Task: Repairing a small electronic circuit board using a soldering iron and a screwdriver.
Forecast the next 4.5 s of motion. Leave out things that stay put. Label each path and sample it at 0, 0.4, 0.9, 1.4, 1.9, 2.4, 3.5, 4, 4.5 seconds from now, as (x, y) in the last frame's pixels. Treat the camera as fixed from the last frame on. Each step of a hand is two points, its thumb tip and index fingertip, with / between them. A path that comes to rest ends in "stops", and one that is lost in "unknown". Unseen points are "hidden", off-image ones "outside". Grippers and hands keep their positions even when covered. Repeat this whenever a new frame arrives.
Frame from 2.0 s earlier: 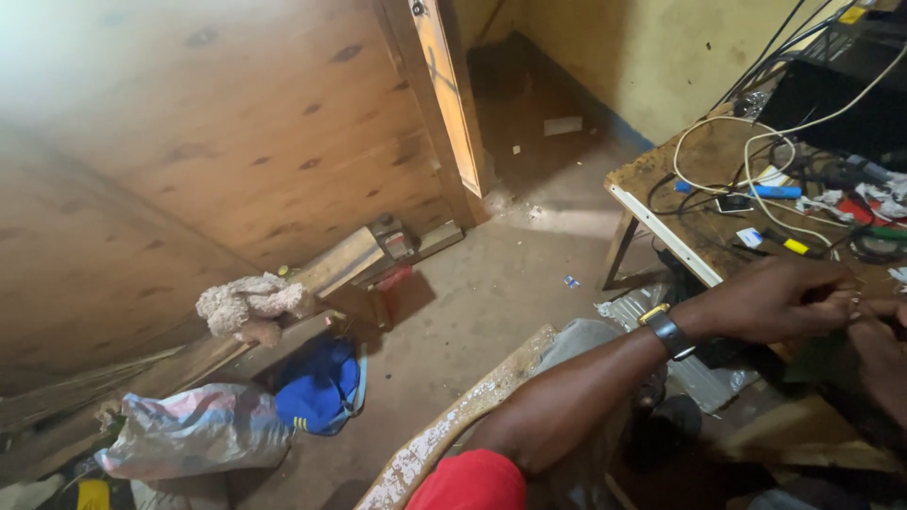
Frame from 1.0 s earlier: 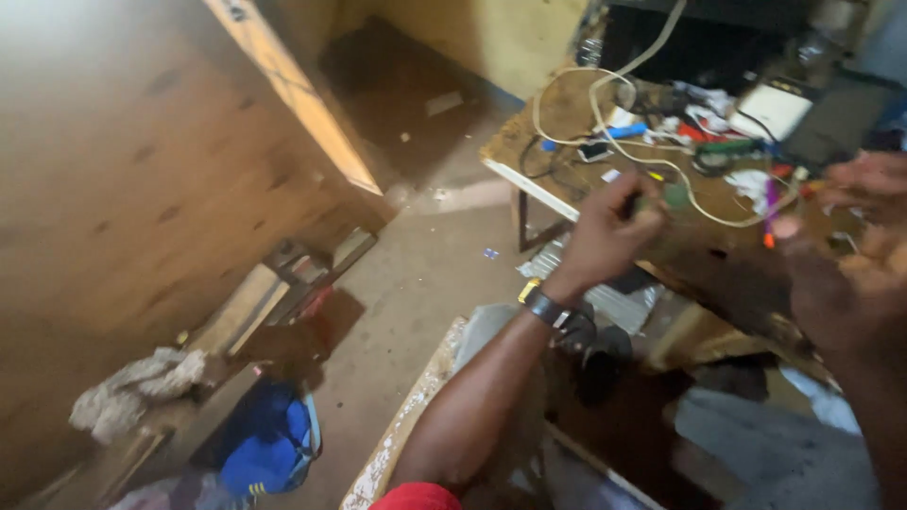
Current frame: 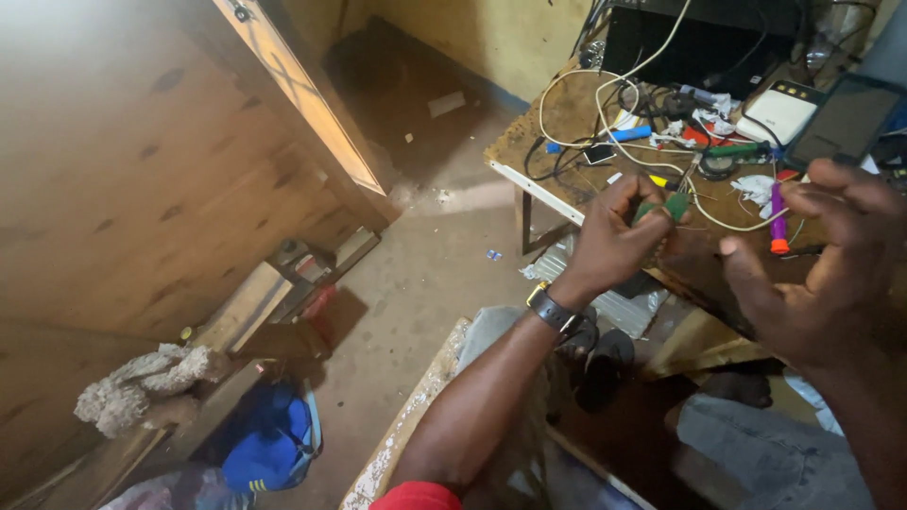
small green circuit board: (663, 211) (665, 212) (666, 209) (660, 205) (656, 205) (647, 214) (679, 248) (676, 246) (672, 244)
left hand: (670, 211)/(659, 215) (671, 212)/(652, 219) (673, 205)/(656, 217) (665, 206)/(656, 212) (663, 201)/(653, 211) (644, 175)/(655, 182) (694, 208)/(708, 225) (692, 210)/(699, 224) (690, 208)/(691, 224)
right hand: (738, 237)/(800, 192) (782, 228)/(788, 221) (750, 253)/(809, 178) (712, 238)/(793, 200) (866, 169)/(828, 154) (835, 178)/(806, 202) (727, 207)/(725, 214) (734, 194)/(734, 177) (760, 198)/(793, 148)

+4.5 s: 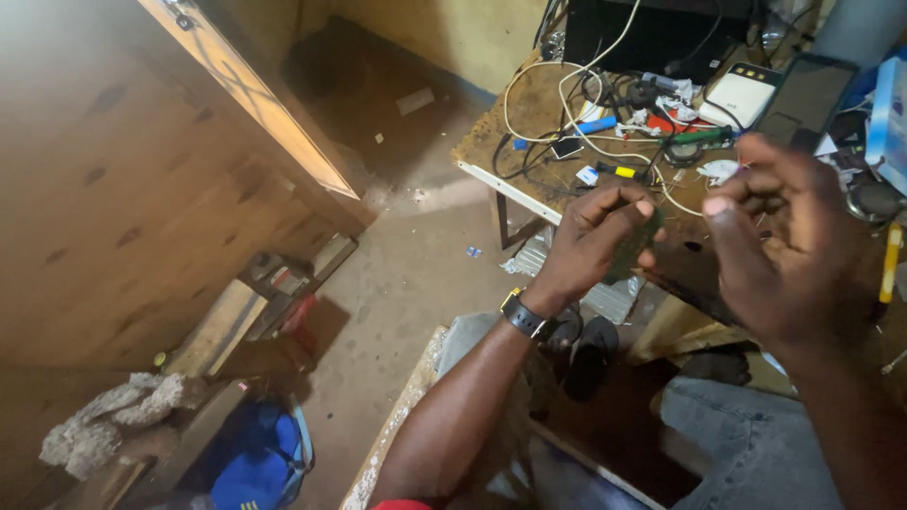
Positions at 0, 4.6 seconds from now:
right hand: (719, 192)/(748, 140) (686, 193)/(674, 184)

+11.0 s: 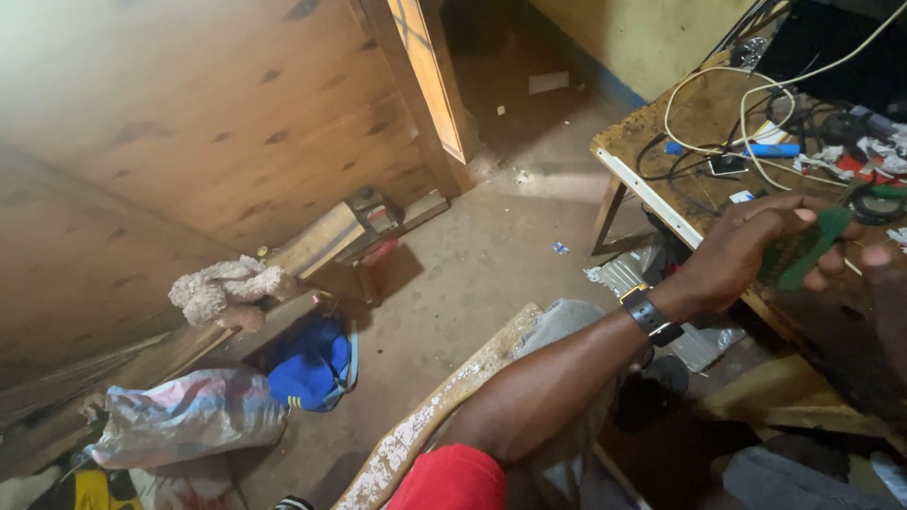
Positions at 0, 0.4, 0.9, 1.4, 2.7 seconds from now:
small green circuit board: (805, 248) (808, 248) (810, 242) (806, 246) (858, 256)
left hand: (808, 219)/(850, 224) (812, 217)/(852, 225) (815, 215)/(854, 220) (809, 225)/(842, 213) (870, 242)/(886, 258)

